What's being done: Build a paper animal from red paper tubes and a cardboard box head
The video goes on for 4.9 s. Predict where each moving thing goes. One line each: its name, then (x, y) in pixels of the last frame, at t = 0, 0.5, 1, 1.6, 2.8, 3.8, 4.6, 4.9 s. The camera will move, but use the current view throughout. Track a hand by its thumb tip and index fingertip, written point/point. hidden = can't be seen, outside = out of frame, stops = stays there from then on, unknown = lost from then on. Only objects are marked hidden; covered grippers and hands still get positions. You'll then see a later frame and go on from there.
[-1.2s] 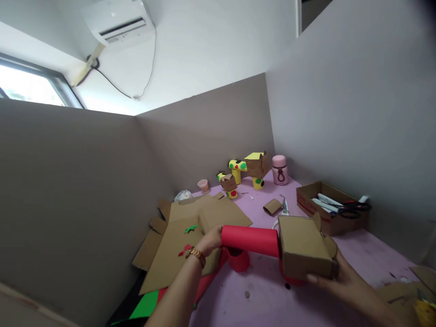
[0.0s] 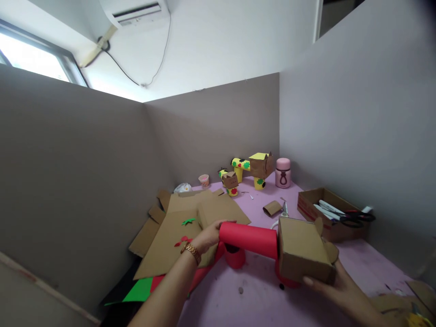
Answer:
red paper sheet (rollable into a long tube): (249, 239) (247, 236) (241, 229) (244, 231) (248, 239) stops
left hand: (239, 229)/(241, 226) (238, 233)/(241, 228) (236, 232)/(240, 222) (236, 230)/(241, 222) (231, 224)/(233, 221) (232, 226)/(236, 223) (224, 214)/(237, 217) (226, 216)/(237, 216)
right hand: (306, 269)/(316, 233) (303, 271)/(313, 228) (300, 273)/(317, 220) (306, 270)/(316, 222) (300, 268)/(308, 240) (300, 270)/(307, 242) stops

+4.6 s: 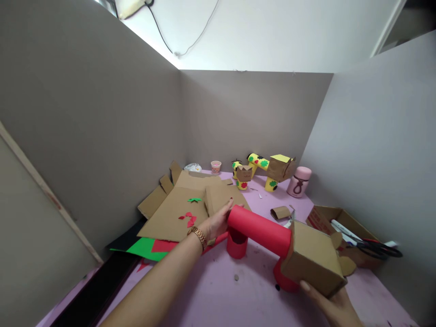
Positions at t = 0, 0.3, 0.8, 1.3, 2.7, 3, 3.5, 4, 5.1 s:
red paper sheet (rollable into a long tube): (260, 231) (259, 231) (258, 233) (259, 235) (249, 224) (248, 222) (248, 224) (249, 224) (250, 227)
left hand: (238, 201)/(249, 208) (240, 204)/(247, 207) (238, 208)/(242, 202) (231, 207)/(239, 206) (231, 200)/(236, 200) (232, 199)/(236, 199) (231, 201)/(236, 200) (227, 199)/(236, 200) (231, 204)/(238, 205)
right hand: (303, 275)/(314, 252) (304, 275)/(313, 254) (304, 274)/(312, 253) (303, 275)/(310, 254) (357, 282)/(345, 241) (318, 287)/(336, 240) (314, 283)/(329, 240) (316, 282)/(328, 238) (313, 280)/(326, 242)

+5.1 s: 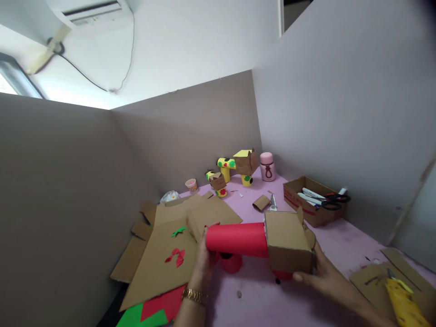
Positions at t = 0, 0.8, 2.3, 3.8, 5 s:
red paper sheet (rollable into a long tube): (236, 239) (232, 235) (233, 265) outside outside
left hand: (210, 226)/(219, 222) (210, 224)/(218, 220) (193, 226)/(207, 226) outside unknown
right hand: (296, 269)/(300, 221) (323, 249)/(310, 214) (342, 238)/(327, 214) outside outside

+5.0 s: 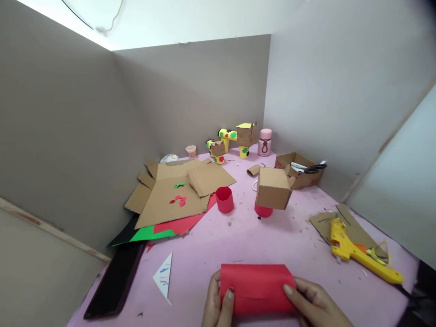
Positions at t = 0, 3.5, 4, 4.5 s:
red paper sheet (rollable into a long tube): (257, 289) hidden hidden (230, 301)

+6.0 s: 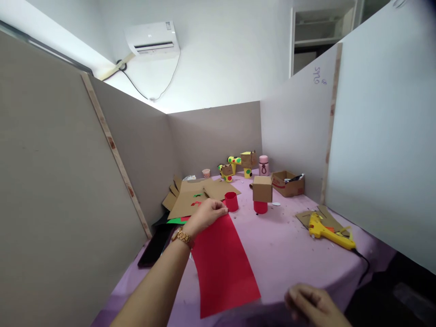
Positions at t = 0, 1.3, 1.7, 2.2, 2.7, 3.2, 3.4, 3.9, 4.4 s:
red paper sheet (rollable into a long tube): (223, 264) (244, 262) (247, 264) (249, 262) (254, 265) (259, 269) (259, 270) (262, 273) (259, 269)
left hand: (230, 208)/(223, 218) (263, 291)/(268, 289) (267, 290)/(271, 293) (265, 280)/(264, 285) (235, 271)/(226, 251) (236, 273)/(228, 256) (236, 273)/(227, 256) (237, 274)/(228, 259) (239, 270)/(237, 282)
right hand: (284, 289)/(284, 307) (269, 262)/(268, 255) (268, 269)/(270, 277) (274, 275)/(274, 289) (279, 273)/(285, 289) (283, 272)/(281, 276) (283, 271)/(282, 274) (286, 273)/(287, 275) (285, 272)/(287, 286)

